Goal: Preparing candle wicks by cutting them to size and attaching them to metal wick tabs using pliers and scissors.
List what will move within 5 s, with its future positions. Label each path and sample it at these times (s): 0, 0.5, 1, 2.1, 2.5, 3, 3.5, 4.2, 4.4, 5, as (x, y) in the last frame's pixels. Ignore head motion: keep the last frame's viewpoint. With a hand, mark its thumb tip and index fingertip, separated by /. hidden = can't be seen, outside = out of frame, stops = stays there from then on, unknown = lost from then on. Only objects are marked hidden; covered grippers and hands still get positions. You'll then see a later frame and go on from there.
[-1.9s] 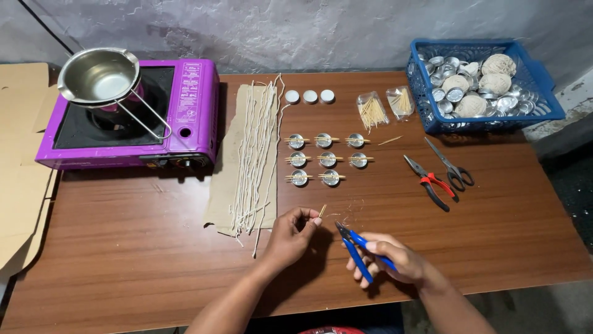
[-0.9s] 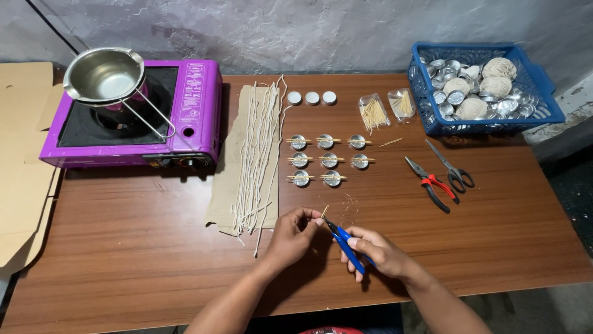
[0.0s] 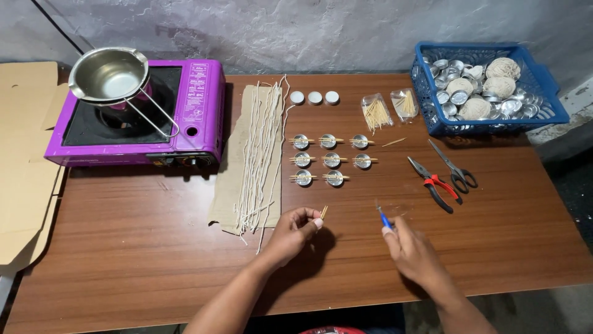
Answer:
blue-handled flush cutters: (385, 219) (398, 204) (402, 208) stops
red and black needle-nose pliers: (434, 182) (434, 182) (434, 182) (434, 182) (434, 182) (434, 182) (434, 182) (429, 179) (439, 173) (365, 206)
toothpick pair wick holder: (323, 213) (325, 217) (328, 230) (335, 229) (338, 230) (336, 224) (330, 221) (322, 212) (321, 210) (312, 202)
left hand: (321, 222)/(321, 219) (321, 224)/(325, 222) (325, 237)/(327, 236) (331, 236)/(334, 230) (331, 238)/(334, 233) (327, 229)/(329, 224) (322, 226)/(324, 221) (317, 218)/(320, 214) (316, 216)/(318, 212) (309, 208)/(309, 206)
right hand: (386, 231)/(385, 237) (392, 219)/(412, 200) (335, 228)/(331, 226) (339, 229)/(338, 231) (341, 228)/(342, 233) (343, 225)/(341, 226) (381, 188)/(379, 188) (427, 197)/(435, 200) (434, 189)/(441, 194) (376, 222)/(373, 224)

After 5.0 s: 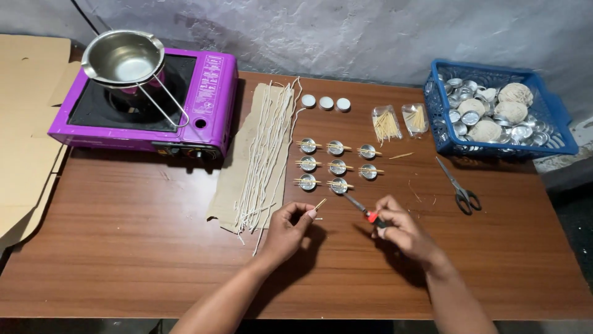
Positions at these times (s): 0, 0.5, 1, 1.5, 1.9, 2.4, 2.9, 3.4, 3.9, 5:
red and black needle-nose pliers: (371, 216) (348, 226) (347, 227) (346, 229) (346, 227) (347, 225) (352, 226) (358, 235) (370, 250) (381, 251)
toothpick pair wick holder: (318, 206) (317, 203) (319, 205) (318, 205) (319, 206) (319, 209) (315, 208) (320, 217) (329, 229) (338, 235)
left hand: (314, 212)/(314, 209) (315, 213)/(315, 210) (317, 216)/(316, 213) (314, 214)/(316, 213) (314, 214)/(316, 215) (313, 212)/(314, 213) (310, 212)/(311, 217) (316, 220)/(318, 222) (322, 232)/(327, 234) (332, 236)/(335, 240)
right hand: (380, 234)/(376, 236) (357, 240)/(363, 242) (354, 245)/(360, 244) (352, 247)/(362, 246) (346, 249)/(361, 245) (346, 247)/(360, 245) (347, 244)/(370, 247) (353, 264)/(368, 257) (361, 273)/(381, 271) (372, 280)/(392, 274)

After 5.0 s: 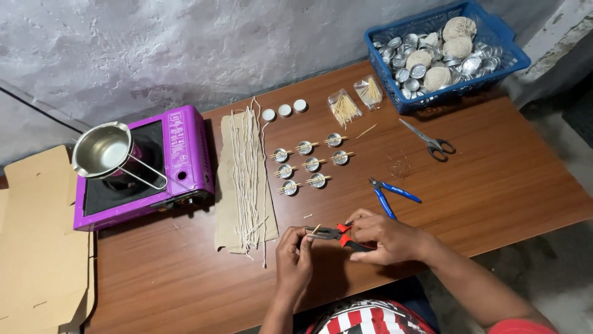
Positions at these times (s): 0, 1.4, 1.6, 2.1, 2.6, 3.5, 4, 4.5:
red and black needle-nose pliers: (343, 236) (330, 227) (332, 225) (332, 226) (331, 224) (333, 234) stops
toothpick pair wick holder: (314, 231) (304, 223) (305, 223) (304, 223) (305, 221) (312, 238) stops
left hand: (308, 234)/(314, 236) (299, 225)/(304, 227) (300, 226)/(304, 227) (298, 227)/(303, 227) (297, 226)/(302, 226) (312, 244)/(312, 246) stops
right hand: (349, 260)/(366, 249) (337, 256)/(352, 242) (334, 242)/(354, 237) (335, 245)/(347, 236) (339, 248)/(353, 237) (346, 254)/(357, 242) (345, 255)/(354, 243) (346, 259)/(351, 245)

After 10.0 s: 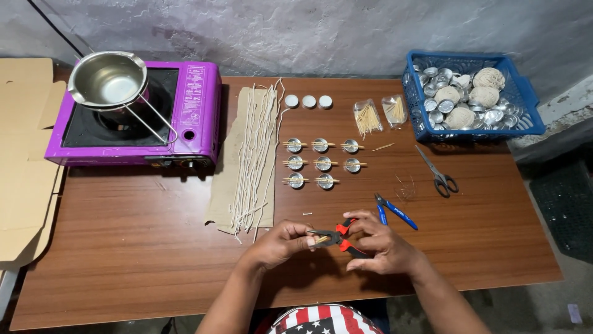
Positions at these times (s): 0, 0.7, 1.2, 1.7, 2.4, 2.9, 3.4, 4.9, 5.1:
red and black needle-nose pliers: (343, 238) (343, 241) (342, 240) (342, 240) (342, 241) (341, 242) (338, 234) (390, 189) (402, 188)
toothpick pair wick holder: (321, 239) (318, 241) (319, 242) (318, 240) (319, 243) (317, 242) (317, 223) (304, 209) (301, 210)
left hand: (317, 242)/(317, 248) (315, 243)/(319, 246) (316, 243)/(315, 250) (316, 244)/(316, 249) (316, 243)/(316, 251) (314, 245)/(316, 249) (309, 226)/(312, 226) (297, 214)/(297, 215) (293, 216)/(294, 215)
right hand: (347, 272)/(356, 255) (349, 270)/(357, 257) (349, 271)/(353, 256) (348, 264)/(351, 253) (349, 270)/(356, 256) (348, 268)/(352, 256) (339, 264)/(346, 250) (386, 200)/(398, 208) (398, 198)/(409, 206)

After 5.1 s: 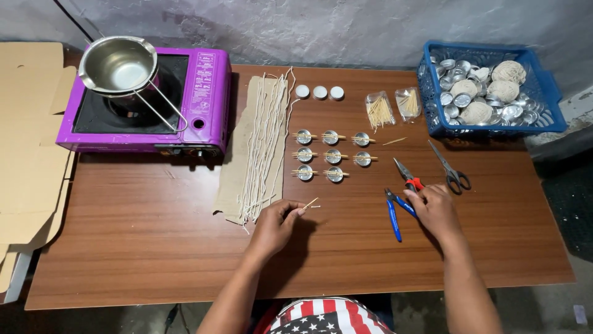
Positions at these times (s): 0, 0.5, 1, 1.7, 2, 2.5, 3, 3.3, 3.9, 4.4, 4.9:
toothpick pair wick holder: (309, 203) (314, 209) (319, 217) (333, 206) (332, 206) (327, 204) (325, 205) (322, 205) (325, 206) stops
short white wick piece: (315, 207) (315, 207) (315, 207) (315, 207) (315, 207) (315, 198) (321, 198) (322, 201) stops
left hand: (301, 209)/(303, 208) (305, 216)/(306, 212) (313, 224)/(313, 216) (310, 207)/(309, 205) (307, 207)/(305, 206) (310, 201)/(310, 196) (318, 202)/(317, 198) (320, 208)/(317, 198) (321, 208)/(323, 204) stops
right hand: (408, 194)/(419, 202) (407, 193)/(422, 199) (325, 226)/(329, 224) (333, 208)/(331, 205) (333, 208)/(330, 203) (332, 209)/(331, 205) (328, 209)/(327, 204) (326, 209)/(326, 205) (326, 208)/(324, 205) (332, 205)/(332, 202) (335, 205)/(334, 208)

